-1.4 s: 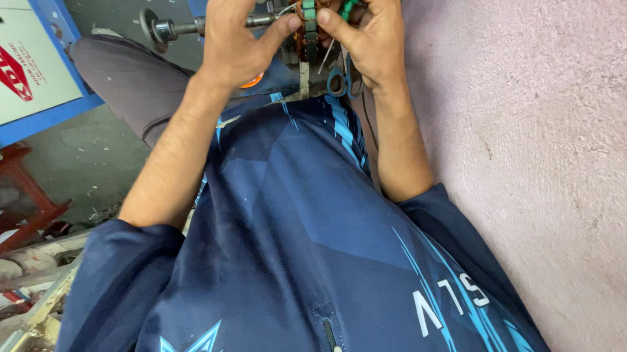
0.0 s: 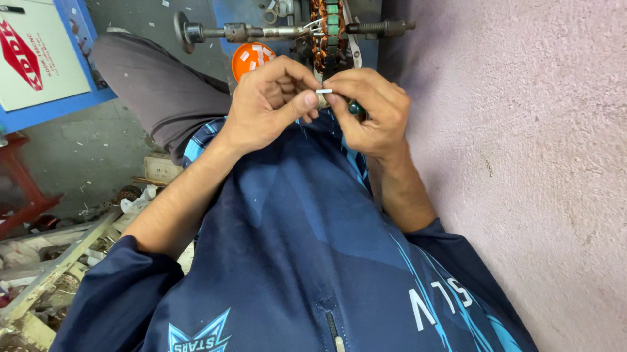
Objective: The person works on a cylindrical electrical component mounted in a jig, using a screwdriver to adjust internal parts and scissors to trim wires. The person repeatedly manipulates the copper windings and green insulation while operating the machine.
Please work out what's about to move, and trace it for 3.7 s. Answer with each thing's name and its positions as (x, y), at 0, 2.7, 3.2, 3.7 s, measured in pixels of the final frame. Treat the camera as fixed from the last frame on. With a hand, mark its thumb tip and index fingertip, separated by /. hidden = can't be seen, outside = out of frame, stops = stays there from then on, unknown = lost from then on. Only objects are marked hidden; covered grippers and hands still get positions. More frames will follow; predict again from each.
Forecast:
green-handled screwdriver: (355, 108) (388, 36) (385, 35) (383, 34)
green stator with copper windings: (330, 27) (331, 48) (329, 52) (330, 43)
small white insulation piece: (324, 91) (344, 39) (342, 42) (343, 37)
right hand: (327, 90)/(330, 84) (352, 40)/(359, 39) (348, 41)/(353, 38) (343, 45)/(351, 30)

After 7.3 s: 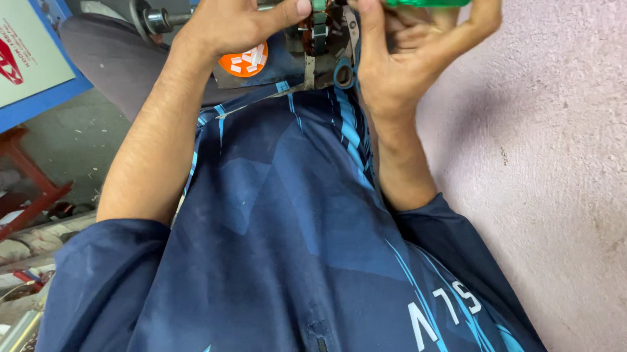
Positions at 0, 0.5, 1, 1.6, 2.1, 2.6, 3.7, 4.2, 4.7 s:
green-handled screwdriver: (407, 3) outside (472, 18) (376, 54) (327, 79) (313, 89) (310, 89) (343, 91) (334, 96)
green stator with copper windings: (318, 22) hidden hidden outside stops
small white insulation piece: hidden hidden hidden hidden hidden hidden (268, 80) (296, 82) (305, 91)
right hand: outside outside outside (354, 37)/(366, 12) (303, 70)/(292, 45) (292, 83)/(275, 57) (279, 85)/(272, 68) (304, 80)/(311, 72) (312, 85)/(315, 81)

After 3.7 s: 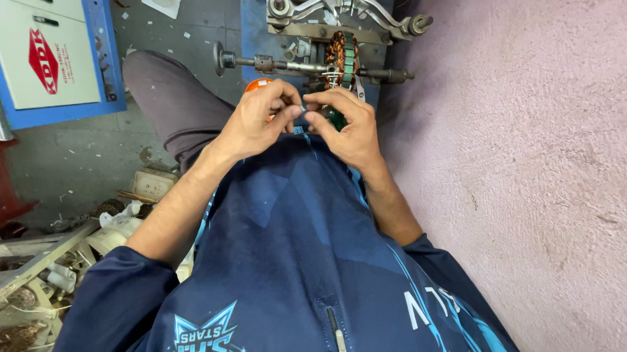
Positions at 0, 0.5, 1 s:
green-handled screwdriver: (335, 117) (360, 121) (352, 125)
small white insulation piece: (302, 109) (328, 108) (332, 117)
left hand: (293, 109)/(291, 104) (321, 112)/(321, 105) (325, 114)/(325, 109)
right hand: (312, 111)/(310, 97) (332, 109)/(339, 104) (336, 115)/(341, 111)

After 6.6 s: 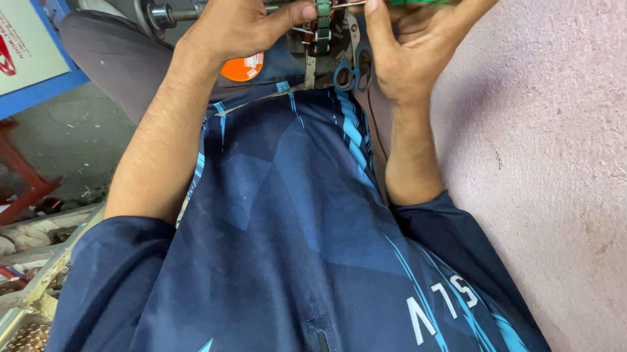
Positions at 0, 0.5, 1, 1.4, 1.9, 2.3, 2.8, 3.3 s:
green-handled screwdriver: (402, 3) (340, 2) (442, 33) (419, 41) (395, 46) (329, 78) (322, 95) (329, 100)
small white insulation piece: hidden hidden hidden hidden hidden hidden (249, 61) (295, 88)
right hand: outside outside (413, 16)/(486, 26) (410, 22)/(445, 2) (379, 27)/(409, 6) (303, 66)/(299, 44) (288, 81)/(276, 71) (301, 82)/(304, 78)

